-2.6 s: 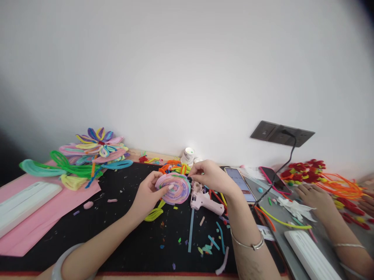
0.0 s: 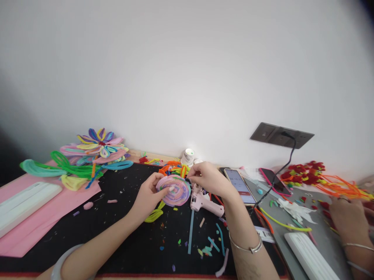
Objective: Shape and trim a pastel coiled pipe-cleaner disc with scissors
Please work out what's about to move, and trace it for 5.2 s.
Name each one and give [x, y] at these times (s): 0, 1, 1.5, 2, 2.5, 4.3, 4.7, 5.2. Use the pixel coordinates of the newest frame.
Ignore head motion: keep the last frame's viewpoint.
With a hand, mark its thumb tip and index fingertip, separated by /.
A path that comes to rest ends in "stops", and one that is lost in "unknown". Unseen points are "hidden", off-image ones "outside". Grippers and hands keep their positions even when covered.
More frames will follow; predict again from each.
pastel coiled pipe-cleaner disc: [174, 191] [176, 204] [175, 204] [174, 205] [174, 205] [173, 199] stops
pink hot glue gun: [202, 201] [202, 201] [202, 201] [202, 201] [202, 201] [217, 188] [210, 197] [209, 198]
left hand: [172, 187]/[167, 182] [178, 196]/[174, 186] [175, 197]/[175, 188] [174, 196]/[176, 189] [175, 196]/[176, 191] [172, 190]/[175, 185] [171, 191]/[174, 188] [171, 191]/[174, 188]
right hand: [194, 180]/[191, 184] [187, 185]/[186, 189] [186, 186]/[185, 190] [186, 186]/[184, 190] [186, 187]/[183, 192] [212, 197]/[212, 200] [206, 204]/[200, 206] [205, 205]/[202, 208]

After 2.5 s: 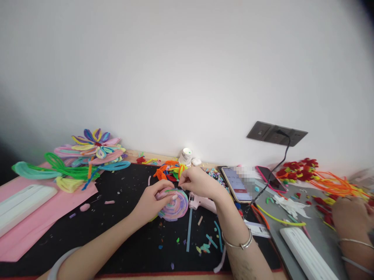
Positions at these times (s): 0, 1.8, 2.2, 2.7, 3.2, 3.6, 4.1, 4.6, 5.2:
pastel coiled pipe-cleaner disc: [172, 204] [171, 198] [170, 196] stops
pink hot glue gun: [198, 201] [215, 186] [208, 195] stops
left hand: [173, 195]/[174, 190] [170, 190]/[172, 184] [169, 190]/[172, 187] [169, 190]/[172, 187] [169, 188]/[171, 186] [170, 190]/[173, 189] [168, 188]/[170, 186] [167, 187]/[169, 185] [168, 189]/[172, 187]
right hand: [184, 186]/[181, 191] [209, 195]/[210, 198] [204, 203]/[198, 205] [203, 204]/[200, 207] [206, 201]/[203, 206] [204, 203]/[198, 205] [204, 201]/[203, 209] stops

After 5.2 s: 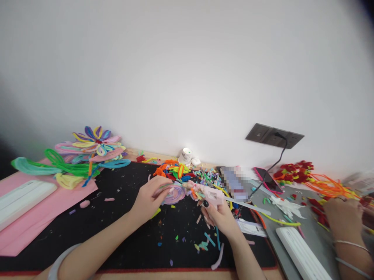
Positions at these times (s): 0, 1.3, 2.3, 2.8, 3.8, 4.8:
pastel coiled pipe-cleaner disc: [171, 193] [165, 183] [162, 182] [163, 183] [167, 188] [167, 189]
pink hot glue gun: [207, 194] hidden [191, 211] stops
left hand: [169, 187]/[172, 186] [162, 177]/[160, 173] [160, 173]/[158, 168] [161, 174]/[160, 170] [165, 179]/[163, 173] [166, 179]/[164, 174]

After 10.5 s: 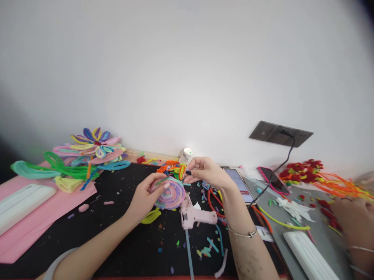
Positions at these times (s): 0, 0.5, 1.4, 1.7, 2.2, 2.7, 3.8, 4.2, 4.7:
right hand: [187, 174]/[189, 170] [190, 169]/[192, 168] [189, 170]/[190, 166] [189, 169]/[188, 165] [186, 176]/[178, 177] [185, 176]/[177, 179] [182, 175]/[174, 181] [184, 175]/[173, 181] [186, 177]/[178, 176]

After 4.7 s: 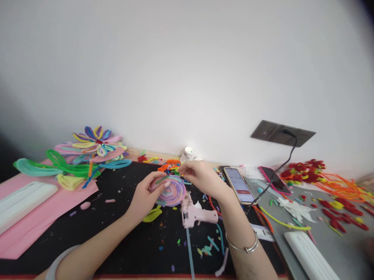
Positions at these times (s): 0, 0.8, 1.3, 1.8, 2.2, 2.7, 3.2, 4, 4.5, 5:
pastel coiled pipe-cleaner disc: [170, 191] [172, 194] [171, 195] [171, 195] [171, 194] [169, 192] [159, 180] [165, 185] [169, 190] [170, 191]
pink hot glue gun: [193, 214] [193, 214] [193, 214] [193, 214] [193, 214] [193, 214] [220, 212] [357, 245] hidden hidden
left hand: [167, 182]/[165, 177] [170, 186]/[169, 179] [168, 185]/[169, 181] [168, 186]/[170, 182] [167, 185]/[169, 182] [165, 183]/[166, 179] [153, 170]/[152, 166] [161, 178]/[161, 173] [165, 184]/[166, 180] [164, 185]/[166, 180]
right hand: [187, 176]/[179, 175] [187, 179]/[184, 184] [188, 179]/[186, 186] [188, 179]/[186, 187] [188, 176]/[181, 184] [208, 206]/[198, 192] [225, 226]/[227, 203] [322, 226]/[329, 230] unknown

